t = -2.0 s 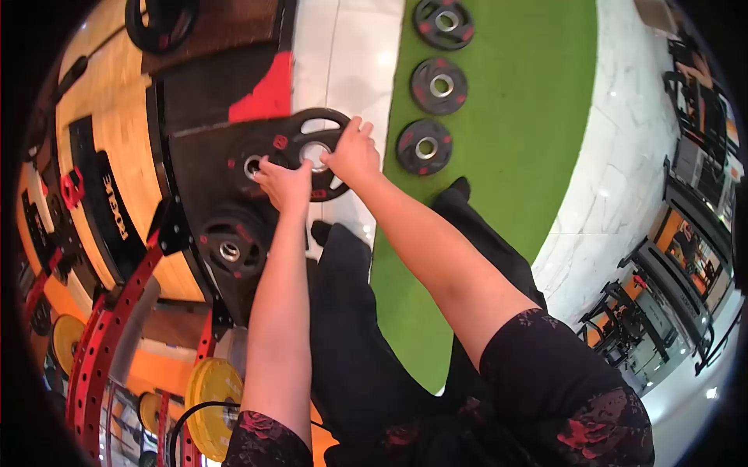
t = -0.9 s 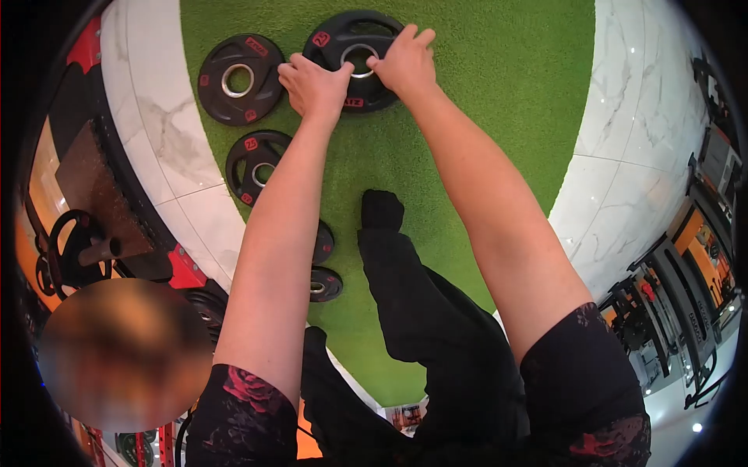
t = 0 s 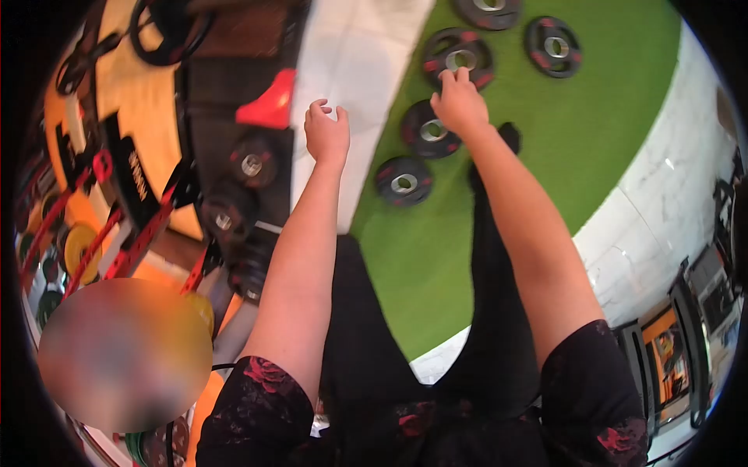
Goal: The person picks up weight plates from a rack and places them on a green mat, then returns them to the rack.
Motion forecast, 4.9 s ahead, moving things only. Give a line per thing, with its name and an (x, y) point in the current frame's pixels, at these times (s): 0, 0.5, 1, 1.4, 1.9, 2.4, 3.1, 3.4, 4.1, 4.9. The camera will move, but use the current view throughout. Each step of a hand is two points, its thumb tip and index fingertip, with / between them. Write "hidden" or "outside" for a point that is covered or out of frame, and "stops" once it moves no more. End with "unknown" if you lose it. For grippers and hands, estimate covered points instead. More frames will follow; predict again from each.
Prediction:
small solid black weight plate: (252, 163) (252, 163) (254, 165) (288, 158) (516, 110) (523, 97) stops
small solid black weight plate: hidden hidden hidden (253, 159) (253, 159) (253, 159) (253, 159) (253, 159) (263, 154) (493, 161)
left hand: (339, 108)/(325, 104) (243, 180)/(221, 180) (251, 169)/(231, 171) (280, 164)/(252, 156) (510, 108)/(489, 84) (519, 93)/(507, 71) (291, 162)/(273, 153) (236, 180)/(215, 176) (257, 160)/(235, 154) (488, 161)/(472, 137)
right hand: (438, 94)/(446, 79) (260, 170)/(266, 146) (254, 164)/(260, 145) (294, 161)/(309, 137) (524, 115)/(551, 105) (533, 99)/(552, 90) (405, 150)/(418, 139) (277, 166)/(286, 146) (265, 158)/(280, 139) (497, 165)/(522, 156)

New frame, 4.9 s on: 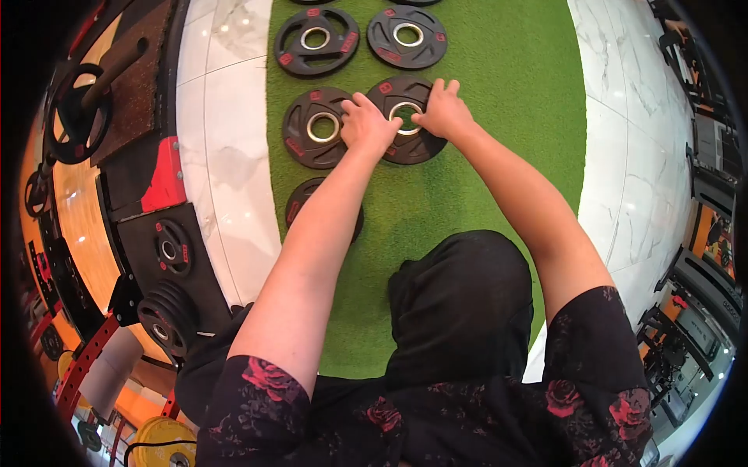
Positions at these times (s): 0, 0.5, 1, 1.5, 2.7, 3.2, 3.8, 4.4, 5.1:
small solid black weight plate: (406, 119) (422, 123) stops
small black weight plate with grip holes: (172, 248) (172, 248) (172, 248) (169, 250) (194, 229) (274, 178) (412, 207) (412, 206) (412, 191)
left hand: (398, 122)/(358, 103) (415, 122)/(387, 103) (261, 126)/(227, 127) (154, 255)/(142, 268) (195, 258)/(191, 253) (254, 216)/(235, 203) (382, 228)/(367, 211) (362, 195)/(346, 183) (138, 304)/(133, 310)
right hand: (414, 120)/(439, 90) (432, 122)/(457, 102) (344, 102)/(358, 70) (177, 224)/(176, 199) (195, 227)/(196, 207) (300, 189)/(317, 171) (439, 224)/(453, 222) (437, 187)/(450, 180) (154, 256)/(151, 236)

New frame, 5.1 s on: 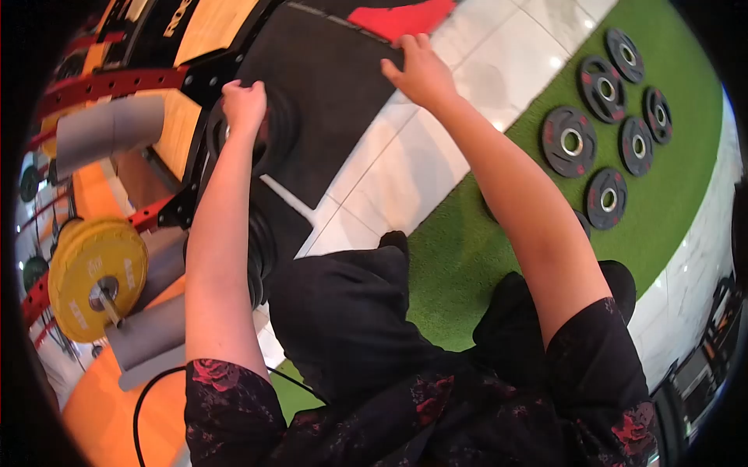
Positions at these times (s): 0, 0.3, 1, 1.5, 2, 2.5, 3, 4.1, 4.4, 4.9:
larger black tri-grip weight plate: (237, 132) (235, 133) (251, 137) (398, 129) (685, 299) (720, 287) (721, 229) (681, 175) stops
left hand: (257, 81)/(235, 82) (218, 149)/(202, 157) (227, 153)/(219, 156) (346, 122)/(337, 127) (696, 277)/(678, 253) (733, 277)/(728, 267) (729, 210)/(724, 200) (682, 164)/(678, 156) (709, 188)/(703, 181) (723, 244)/(715, 225)
right hand: (388, 60)/(403, 43) (258, 113)/(277, 90) (274, 106)/(281, 94) (474, 123)/(481, 115) (707, 316)/(708, 309) (728, 297)/(728, 295) (731, 240)/(731, 239) (697, 193)/(695, 186) (731, 242)/(728, 235) unknown

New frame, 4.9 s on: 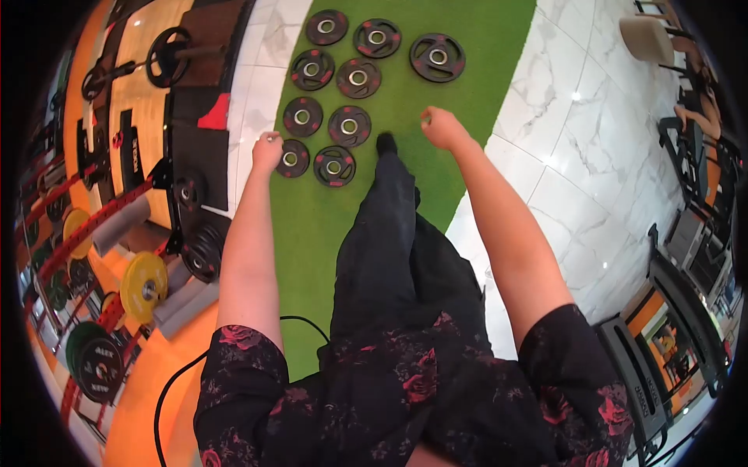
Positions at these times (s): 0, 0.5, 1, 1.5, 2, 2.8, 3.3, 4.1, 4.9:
larger black tri-grip weight plate: (187, 191) (187, 191) (187, 191) (187, 191) (187, 191) (189, 196) (195, 197) (286, 170) (409, 119)
left hand: (278, 137)/(274, 133) (218, 227)/(216, 222) (179, 253)/(180, 249) (169, 244)/(169, 242) (172, 222)/(173, 220) (182, 205)/(176, 205) (191, 208)/(186, 209) (266, 175)/(258, 168) (387, 117)/(381, 110)
right hand: (423, 121)/(425, 114) (365, 201)/(370, 193) (226, 236)/(231, 225) (216, 218)/(222, 207) (192, 196)/(196, 186) (183, 192)/(184, 172) (190, 196)/(194, 178) (290, 169)/(312, 155) (415, 122)/(440, 118)

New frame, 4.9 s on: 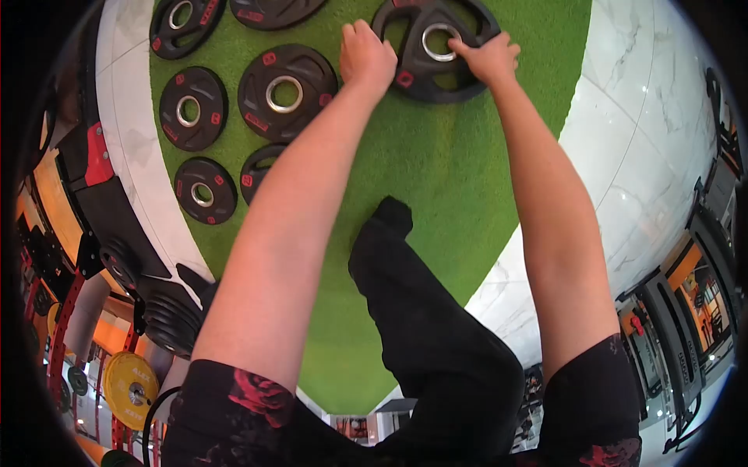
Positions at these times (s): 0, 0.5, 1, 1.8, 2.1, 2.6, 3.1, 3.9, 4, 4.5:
larger black tri-grip weight plate: (118, 266) (118, 266) (118, 266) (122, 272) (122, 269) (142, 298) (259, 258) (404, 157) (401, 156) (407, 151)
left hand: (385, 45)/(365, 30) (194, 137)/(179, 130) (115, 282)/(114, 281) (120, 274)/(123, 286) (124, 271)/(127, 283) (139, 303)/(138, 308) (215, 263)/(220, 256) (356, 157)/(345, 151) (355, 154)/(343, 148) (216, 225)/(205, 214)
right hand: (453, 49)/(506, 40) (307, 96)/(326, 45) (108, 253)/(100, 233) (115, 278)/(98, 256) (117, 277)/(100, 256) (137, 300)/(128, 272) (280, 237)/(303, 209) (451, 154)/(460, 139) (452, 154)/(461, 138) (280, 218)/(285, 193)

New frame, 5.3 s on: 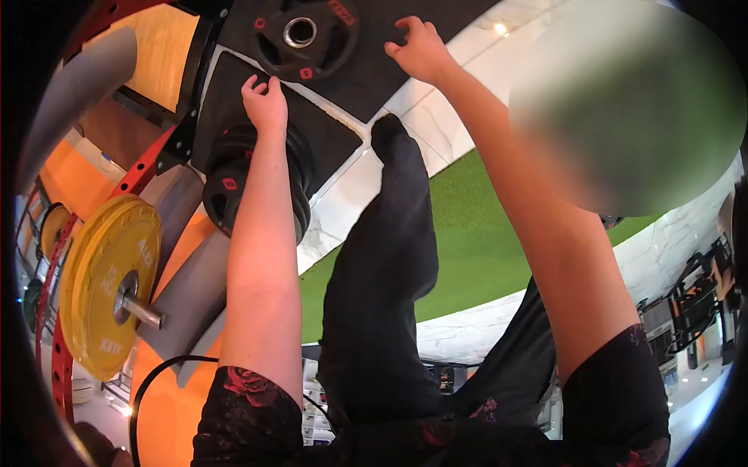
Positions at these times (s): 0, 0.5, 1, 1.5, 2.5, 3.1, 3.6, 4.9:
larger black tri-grip weight plate: (300, 33) (304, 34) (438, 109) (623, 238) stops
larger black tri-grip weight plate: hidden hidden (307, 34) (307, 34) (307, 34) (307, 34) (307, 34) (437, 95)
left hand: (274, 76)/(255, 77) (271, 60)/(247, 58) (380, 106)/(365, 92) (620, 227)/(625, 217) (638, 230)/(640, 221) (438, 87)/(421, 70) (295, 69)/(279, 68) (379, 89)/(358, 84)
right hand: (386, 45)/(402, 24) (341, 19)/outside (482, 112)/(494, 108) (631, 246)/(626, 244) (626, 252)/(627, 248) (569, 126)/(568, 104) (366, 42)/(385, 16) (486, 93)/(508, 90)

